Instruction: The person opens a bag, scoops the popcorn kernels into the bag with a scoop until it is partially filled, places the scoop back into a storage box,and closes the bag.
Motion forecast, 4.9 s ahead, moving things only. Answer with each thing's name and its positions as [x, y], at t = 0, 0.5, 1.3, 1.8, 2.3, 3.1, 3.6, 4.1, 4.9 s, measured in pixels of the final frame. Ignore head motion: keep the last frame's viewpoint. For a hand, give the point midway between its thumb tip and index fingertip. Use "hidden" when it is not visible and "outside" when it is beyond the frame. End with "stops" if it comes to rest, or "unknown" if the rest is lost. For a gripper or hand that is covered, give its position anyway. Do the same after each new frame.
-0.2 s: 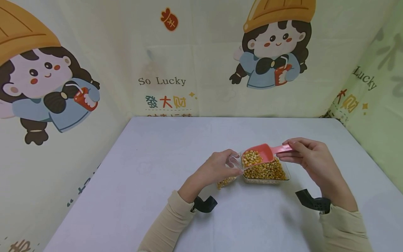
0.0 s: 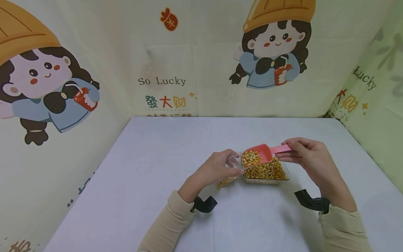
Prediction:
pink plastic scoop: [262, 154] [260, 155] [258, 156] [256, 157] [261, 155] [278, 150] [278, 153] [279, 157] [281, 159]
right hand: [286, 144] [283, 144] [281, 144] [279, 147] [286, 144] [304, 141] [302, 143] [301, 146] [298, 148]

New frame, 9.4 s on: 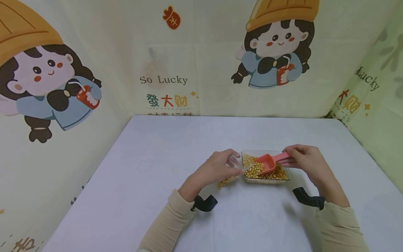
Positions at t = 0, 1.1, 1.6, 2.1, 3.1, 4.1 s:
pink plastic scoop: [270, 162] [273, 161] [273, 161] [274, 159] [276, 154] [274, 152]
right hand: [286, 150] [291, 151] [291, 153] [294, 151] [299, 146] [299, 143]

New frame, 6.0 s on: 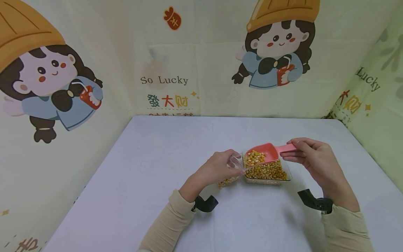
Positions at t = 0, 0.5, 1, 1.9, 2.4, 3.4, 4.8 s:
pink plastic scoop: [266, 153] [264, 154] [263, 154] [260, 155] [259, 155] [258, 157] [275, 151]
right hand: [291, 143] [289, 143] [287, 143] [285, 143] [283, 144] [280, 145] [303, 140]

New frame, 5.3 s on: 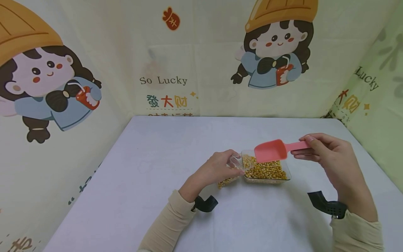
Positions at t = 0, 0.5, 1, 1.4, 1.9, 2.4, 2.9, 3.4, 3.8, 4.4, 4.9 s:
pink plastic scoop: [276, 150] [277, 150] [278, 151] [279, 152] [280, 155] [281, 158] [281, 159] [281, 160] [279, 162] [277, 163] [274, 163]
right hand: [305, 139] [305, 140] [305, 141] [306, 141] [305, 143] [302, 146] [300, 148] [298, 148] [293, 150] stops

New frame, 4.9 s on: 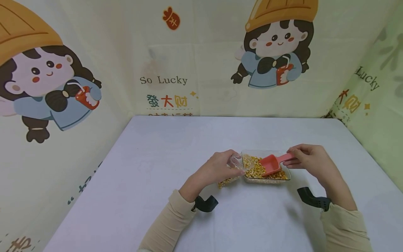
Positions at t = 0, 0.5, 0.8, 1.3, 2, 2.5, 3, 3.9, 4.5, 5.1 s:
right hand: [291, 151] [289, 151] [287, 151] [286, 151] [287, 150] [285, 149] [283, 151] [289, 152] [294, 152] [298, 148]

